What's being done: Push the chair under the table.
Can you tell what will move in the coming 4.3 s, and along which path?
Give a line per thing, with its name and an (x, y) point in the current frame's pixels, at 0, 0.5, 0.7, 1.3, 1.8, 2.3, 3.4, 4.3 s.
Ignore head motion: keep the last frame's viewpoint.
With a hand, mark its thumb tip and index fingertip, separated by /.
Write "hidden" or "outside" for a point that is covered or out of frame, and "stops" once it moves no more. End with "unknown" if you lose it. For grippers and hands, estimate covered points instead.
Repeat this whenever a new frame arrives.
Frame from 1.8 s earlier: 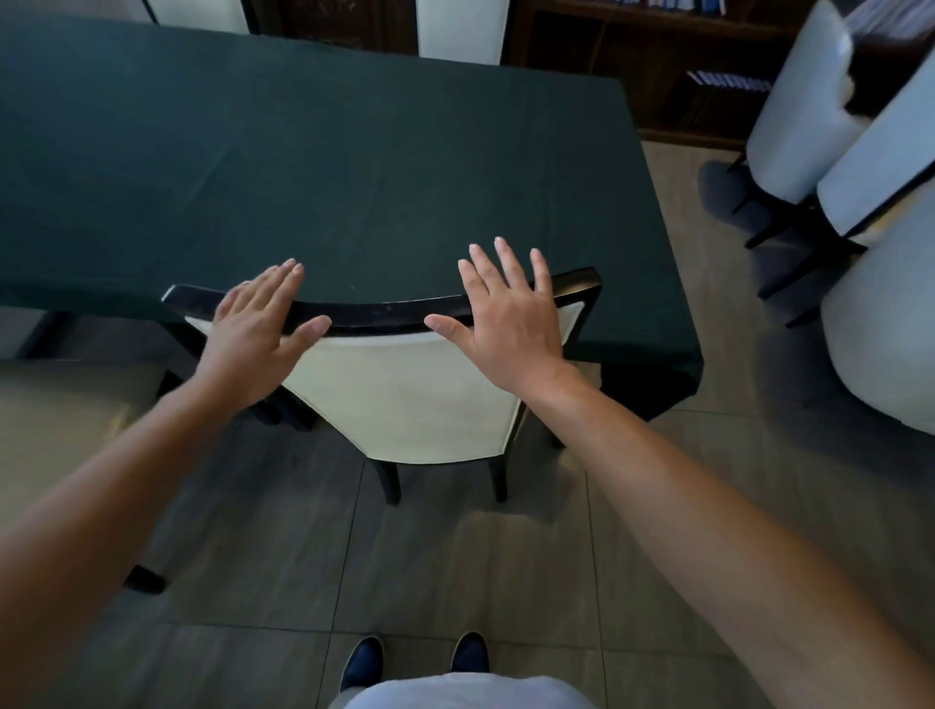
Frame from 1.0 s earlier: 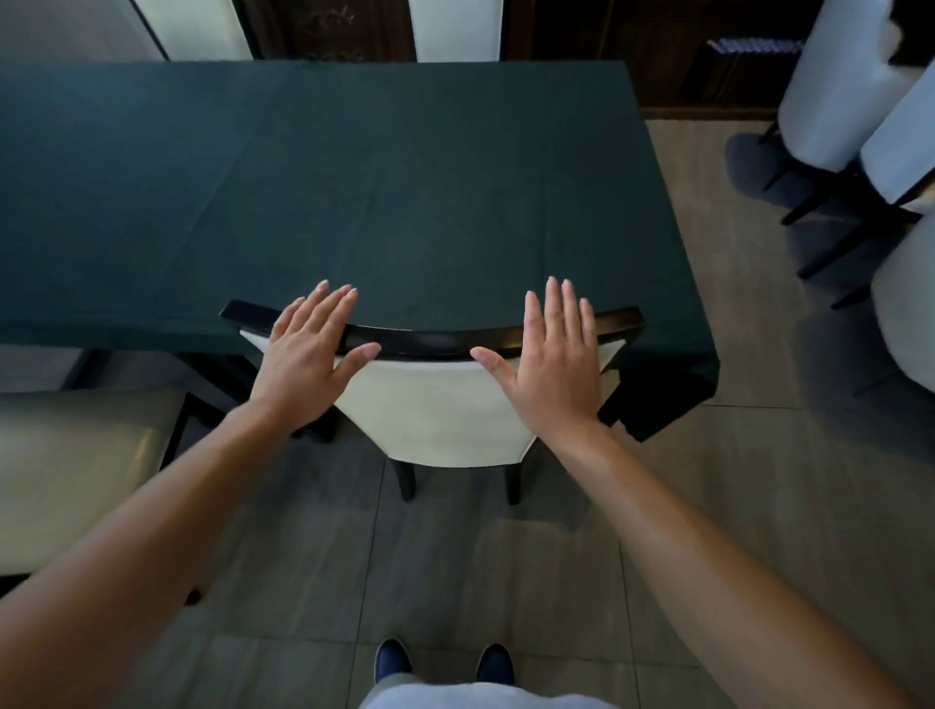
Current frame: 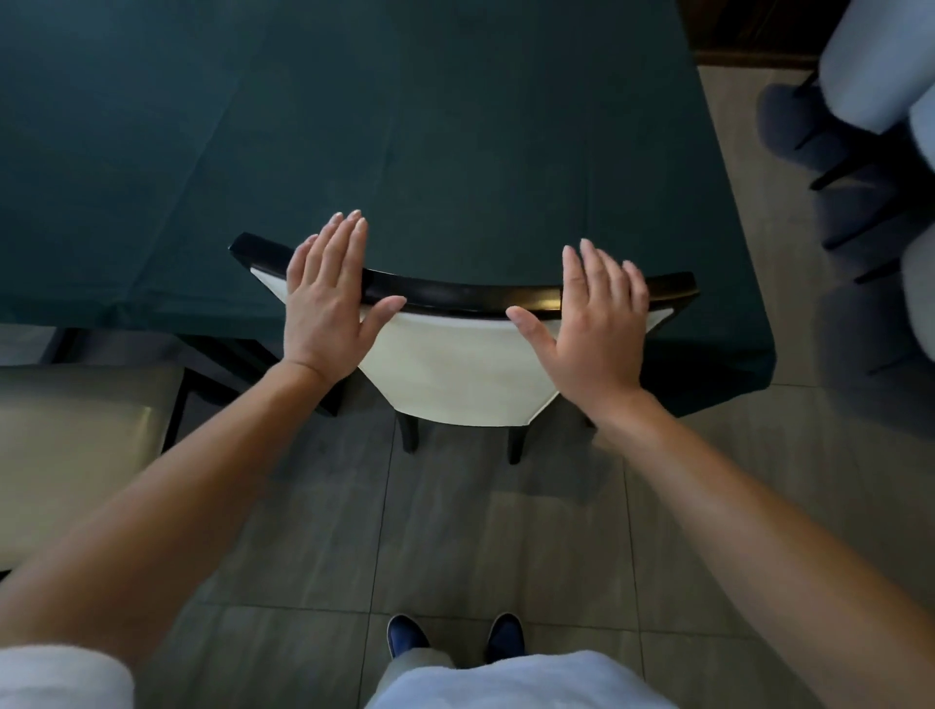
cream chair with black frame: (460, 363) (467, 357) (472, 355) (517, 365) outside stops
left hand: (395, 282)/(349, 219) (438, 283)/(395, 221) (437, 281)/(392, 223) (440, 290)/(376, 236) (248, 379)/(148, 319) outside unknown
right hand: (517, 302)/(580, 248) (559, 288)/(614, 232) (558, 288)/(613, 230) (561, 293)/(611, 239) (476, 314)/(477, 221) outside outside outside

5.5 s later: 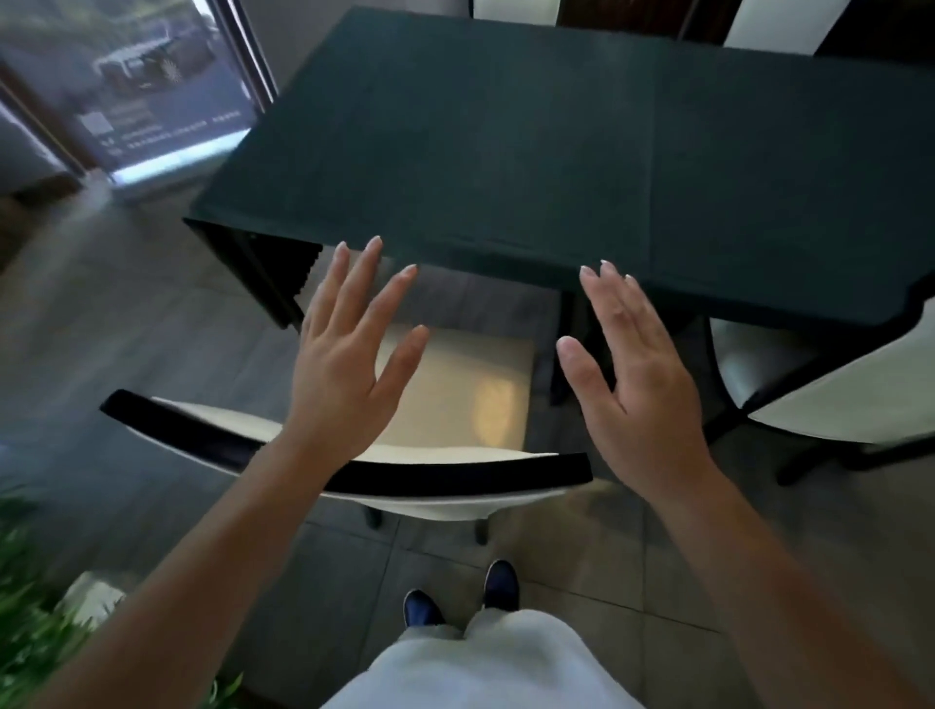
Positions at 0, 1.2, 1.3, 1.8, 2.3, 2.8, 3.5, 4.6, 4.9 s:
cream chair with black frame: (431, 446) (413, 436) (412, 435) (427, 417) (402, 404) (416, 392) (435, 388) (448, 352) (427, 369)
left hand: (418, 324)/(405, 270) (291, 436)/(282, 364) (288, 427)/(279, 357) (333, 387)/(315, 322) (274, 367)/(269, 299) (305, 356)/(296, 292) (362, 340)/(351, 282) (394, 261)/(382, 225) (366, 284)/(352, 244)
right hand: (571, 338)/(587, 272) (392, 448)/(460, 388) (387, 442)/(454, 383) (434, 390)/(490, 335) (359, 379)/(426, 343) (397, 362)/(452, 332) (456, 337)/(498, 304) (481, 260)/(521, 234) (456, 286)/(498, 259)

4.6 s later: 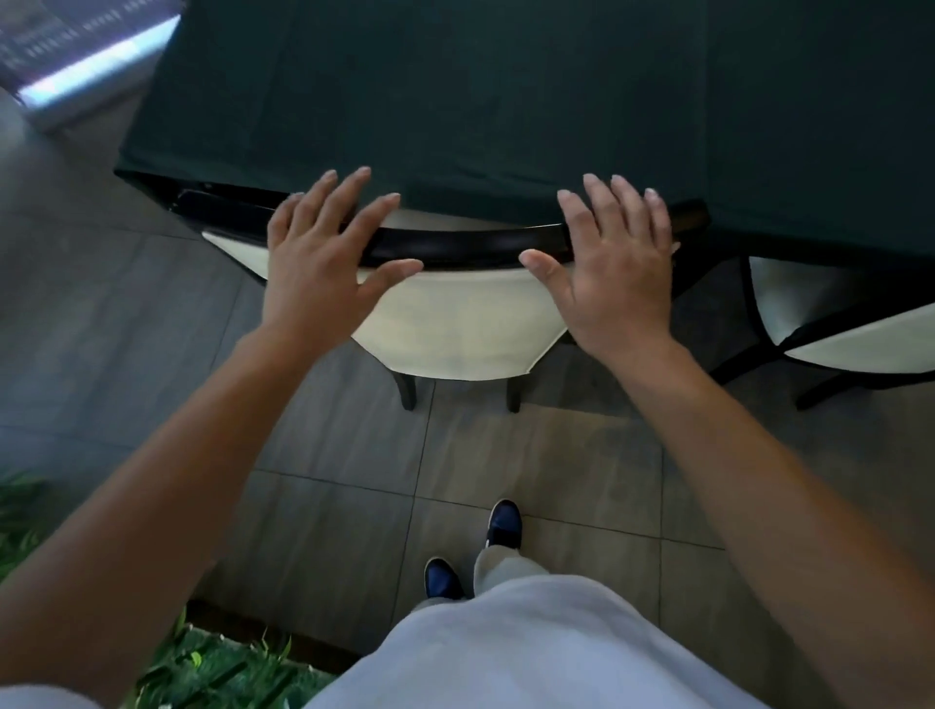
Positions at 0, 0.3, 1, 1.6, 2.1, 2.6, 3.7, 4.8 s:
cream chair with black frame: (460, 310) (441, 331) (464, 322) (432, 307) (440, 298) (408, 278) (456, 236) (442, 224)
left hand: (410, 255)/(385, 198) (376, 291)/(348, 230) (433, 269)/(409, 201) (346, 221)/(334, 167) (376, 208)/(362, 151) (306, 155)/(293, 92) (396, 93)/(352, 29) (352, 63)/(358, 37)
right hand: (530, 247)/(578, 198) (499, 289)/(550, 240) (552, 267)/(607, 208) (463, 231)/(497, 181) (498, 205)/(521, 159) (415, 163)/(447, 123) (498, 90)/(550, 42) (479, 79)/(531, 48)

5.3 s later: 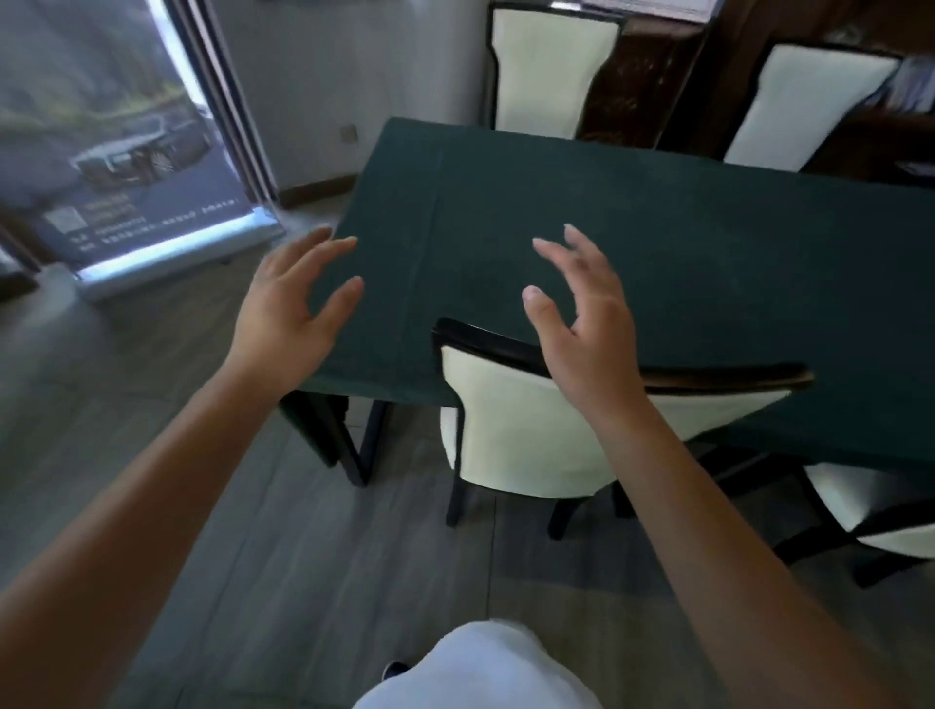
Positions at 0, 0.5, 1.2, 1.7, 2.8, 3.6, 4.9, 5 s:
left hand: (355, 278)/(348, 240) (101, 222)/(82, 193) (30, 114)/(21, 89) (95, 47)/(104, 30) outside outside outside outside
right hand: (532, 287)/(535, 243) (292, 214)/(297, 179) (195, 114)/(203, 93) (214, 60)/(234, 41) outside outside outside outside

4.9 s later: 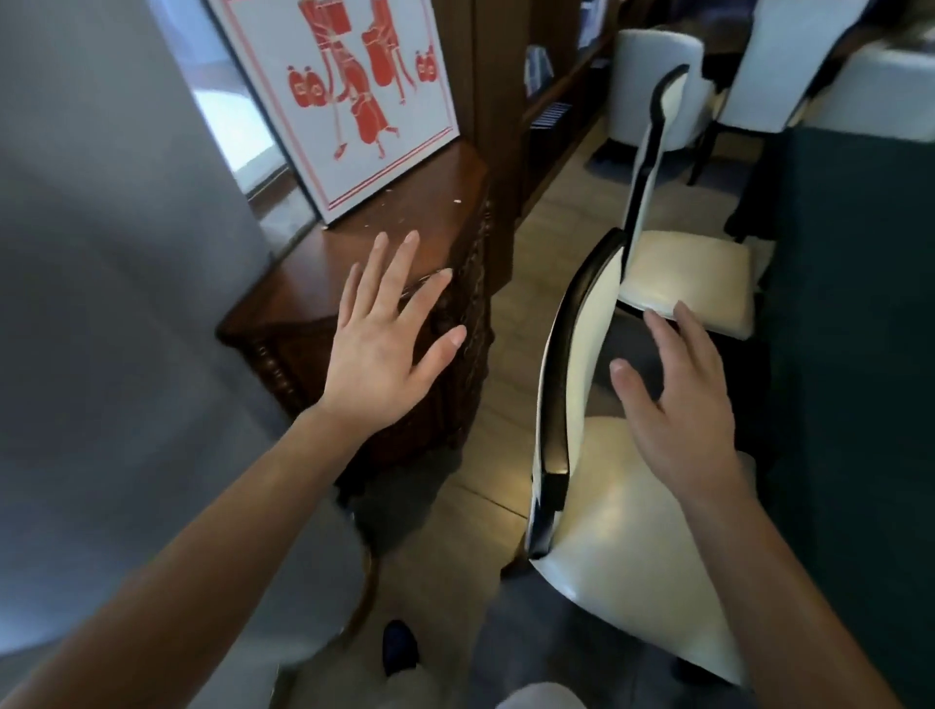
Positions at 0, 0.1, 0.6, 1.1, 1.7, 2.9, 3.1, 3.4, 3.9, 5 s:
cream chair with black frame: (606, 482) (606, 482) (606, 482) (606, 482) (606, 482) (586, 431) (588, 430) (584, 428) (585, 431) (615, 435)
left hand: (457, 323)/(444, 273) (470, 292)/(464, 246) (570, 211)/(586, 180) (668, 203)/(693, 184) (706, 246)/(751, 240) (580, 298)/(629, 308) (555, 295)/(605, 292) (556, 300)/(610, 283) (563, 307)/(619, 288) (616, 309)/(675, 287)
right hand: (620, 361)/(652, 311) (611, 340)/(650, 296) (671, 290)/(730, 263) (768, 278)/(843, 266) (699, 327)/(776, 343) (571, 366)/(604, 418) (563, 357)/(601, 413) (550, 344)/(602, 410) (549, 352)/(604, 413) (605, 354)/(660, 412)

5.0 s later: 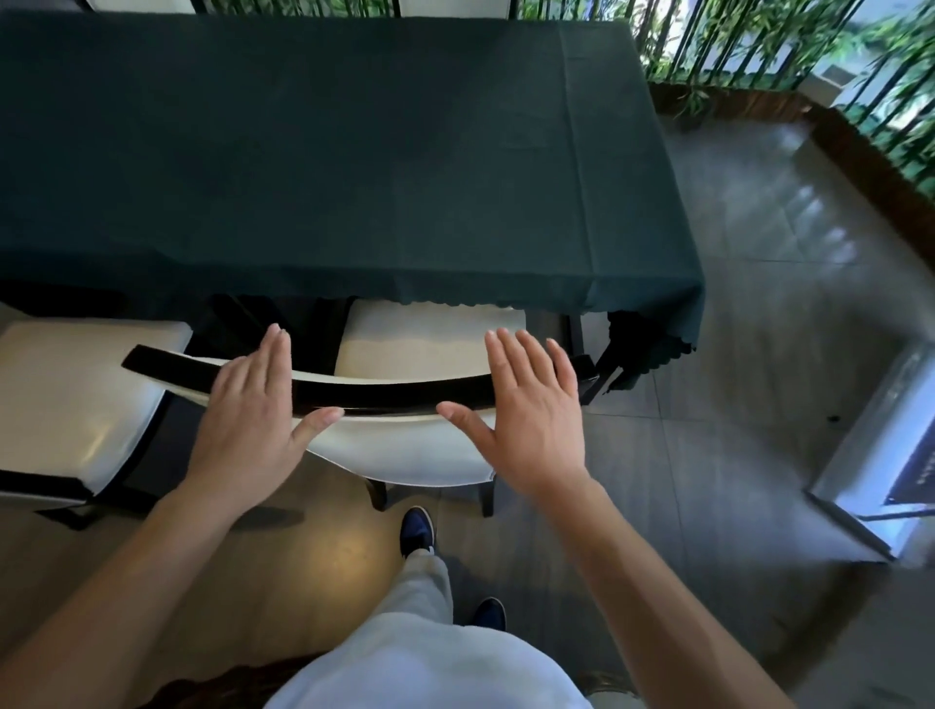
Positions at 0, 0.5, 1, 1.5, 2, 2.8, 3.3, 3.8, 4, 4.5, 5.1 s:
cream chair with black frame: (416, 417) (451, 418) (426, 405) (427, 395) (442, 388) (397, 370) (404, 337) (462, 321) (467, 336) (458, 322) (431, 303)
left hand: (338, 402)/(279, 334) (425, 397)/(357, 336) (363, 372)/(307, 308) (362, 353)/(308, 289) (400, 330)/(352, 278) (325, 300)/(300, 248) (345, 238)/(317, 192) (429, 222)/(398, 192) (444, 252)/(412, 220) (423, 236)/(396, 208) (381, 214)/(363, 177)
right hand: (445, 397)/(497, 335) (536, 391)/(581, 319) (463, 362)/(519, 302) (463, 345)/(509, 293) (496, 320)/(550, 268) (420, 307)/(487, 265) (446, 241)/(498, 206) (523, 211)/(553, 179) (536, 239)/(567, 202) (516, 224)/(545, 199) (467, 202)/(508, 177)

